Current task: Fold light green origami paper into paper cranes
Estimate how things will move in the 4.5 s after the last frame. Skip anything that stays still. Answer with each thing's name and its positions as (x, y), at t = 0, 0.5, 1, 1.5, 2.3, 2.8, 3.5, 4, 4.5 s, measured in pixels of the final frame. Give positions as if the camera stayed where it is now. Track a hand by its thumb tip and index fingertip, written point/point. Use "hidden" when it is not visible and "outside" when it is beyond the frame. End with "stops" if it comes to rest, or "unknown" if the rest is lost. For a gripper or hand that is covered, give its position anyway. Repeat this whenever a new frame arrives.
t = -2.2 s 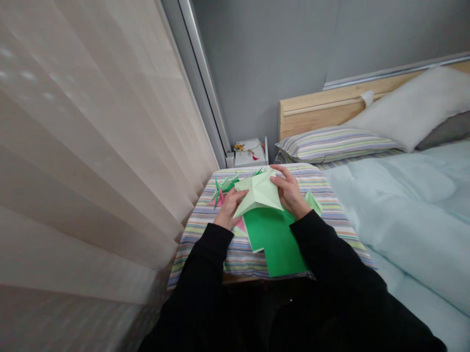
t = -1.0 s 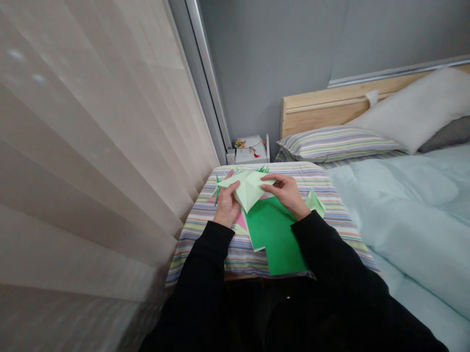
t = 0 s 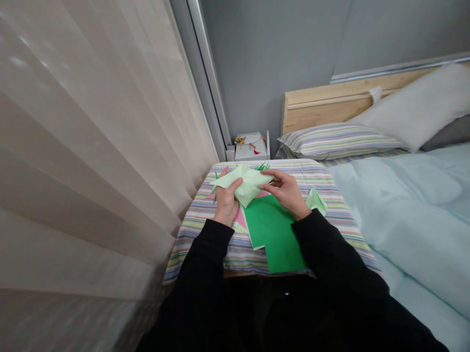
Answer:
light green folded origami paper: (245, 183) (249, 180) (249, 181) (250, 179) (244, 175) (254, 175) (255, 182) (252, 188) (254, 192)
left hand: (242, 178)/(225, 165) (245, 179)/(233, 166) (246, 180)/(235, 167) (242, 176)/(242, 169) (250, 182)/(249, 183) (251, 181)/(244, 173) (261, 189)/(254, 175) (249, 180)/(251, 186) (251, 180)/(251, 182)
right hand: (258, 187)/(261, 175) (264, 180)/(268, 169) (265, 180)/(264, 173) (268, 179)/(267, 178) (260, 183)/(266, 187) (258, 186)/(272, 159) (257, 187)/(260, 189) (252, 191)/(256, 195) (252, 188)/(256, 195)

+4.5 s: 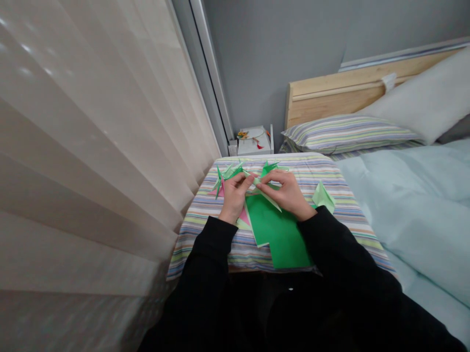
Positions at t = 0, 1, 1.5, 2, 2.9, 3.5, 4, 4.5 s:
light green folded origami paper: (258, 188) (257, 191) (258, 180) (254, 180) (255, 176) stops
left hand: (255, 175)/(254, 177) (254, 172)/(246, 181) (258, 172)/(254, 175) (254, 172)/(249, 178) (251, 153)/(247, 160) (257, 162)/(256, 168) (255, 164)/(254, 168) (248, 156)/(250, 159)
right hand: (257, 183)/(261, 190) (254, 183)/(263, 185) (262, 179)/(265, 181) (254, 178)/(254, 177) (252, 168)/(258, 173) (259, 166)/(264, 166) (257, 167)/(259, 171) (256, 169)/(259, 172)

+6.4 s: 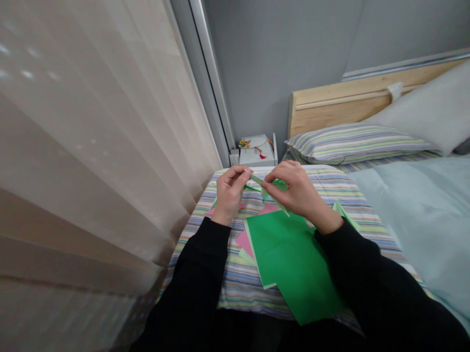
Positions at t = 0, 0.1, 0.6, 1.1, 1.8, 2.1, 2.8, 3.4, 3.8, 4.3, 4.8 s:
light green folded origami paper: (263, 186) (263, 186) (264, 186) (265, 189) (266, 191) (266, 194) (264, 194) (267, 194) (268, 193) (269, 194) (272, 197)
right hand: (262, 184)/(268, 188) (263, 184)/(268, 188) (263, 183)/(267, 187) (263, 182)/(265, 187) (262, 184)/(265, 189) (263, 184)/(266, 189) (261, 185)/(268, 185) (261, 184)/(268, 187) (262, 183)/(267, 186) (262, 181)/(266, 185) (260, 182)/(263, 179)

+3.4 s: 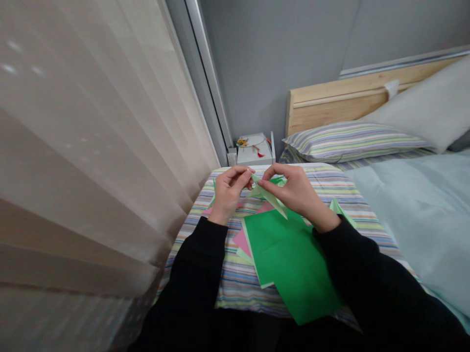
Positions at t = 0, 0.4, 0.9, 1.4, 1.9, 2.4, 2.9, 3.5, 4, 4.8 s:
left hand: (251, 173)/(253, 173) (257, 177)/(255, 171) (255, 175)/(252, 171) (256, 176)/(251, 172) (255, 177)/(251, 174) (250, 172)/(247, 173) (257, 176)/(254, 177) (256, 176)/(252, 176) (252, 173)/(248, 175) (259, 178)/(254, 177)
right hand: (258, 182)/(265, 185) (259, 182)/(264, 184) (259, 180)/(263, 184) (257, 180)/(260, 177) (257, 181)/(259, 183) (257, 181)/(259, 185) (258, 179)/(260, 182) (257, 179)/(259, 182) (256, 181)/(260, 178) (256, 181)/(260, 183)

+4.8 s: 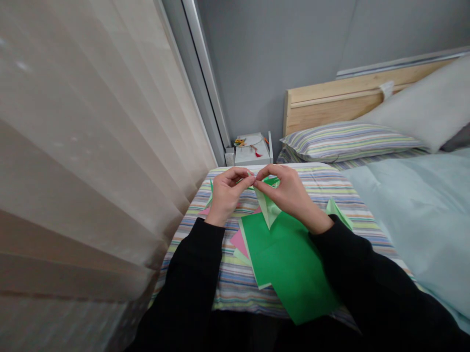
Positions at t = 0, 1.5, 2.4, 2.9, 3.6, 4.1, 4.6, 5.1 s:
light green folded origami paper: (267, 200) (266, 189) (271, 174) (270, 174) (266, 179) (263, 183) (260, 181) (260, 179)

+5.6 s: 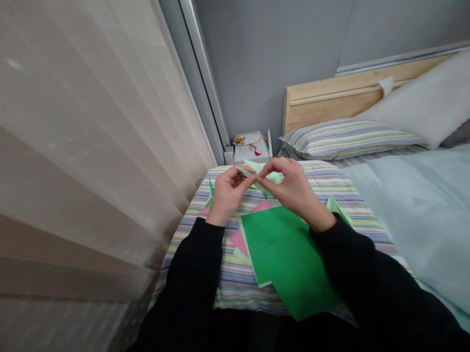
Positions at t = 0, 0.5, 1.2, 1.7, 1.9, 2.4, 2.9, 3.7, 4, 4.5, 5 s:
light green folded origami paper: (260, 177) (259, 180) (260, 178) (265, 180) (262, 178) (260, 186) (264, 194) (264, 196) stops
left hand: (258, 178)/(254, 173) (255, 177)/(255, 175) (259, 180)/(256, 178) (261, 183)/(256, 180) (262, 184)/(255, 180) (254, 176)/(251, 180) (254, 177)/(249, 185) (253, 175)/(251, 175) (258, 177)/(257, 178) stops
right hand: (260, 178)/(263, 179) (260, 181)/(264, 181) (261, 181)/(262, 184) (256, 185)/(254, 182) (256, 185)/(259, 187) (255, 185)/(260, 191) (253, 184)/(256, 189) (256, 186)/(258, 192) (254, 182)/(255, 188) stops

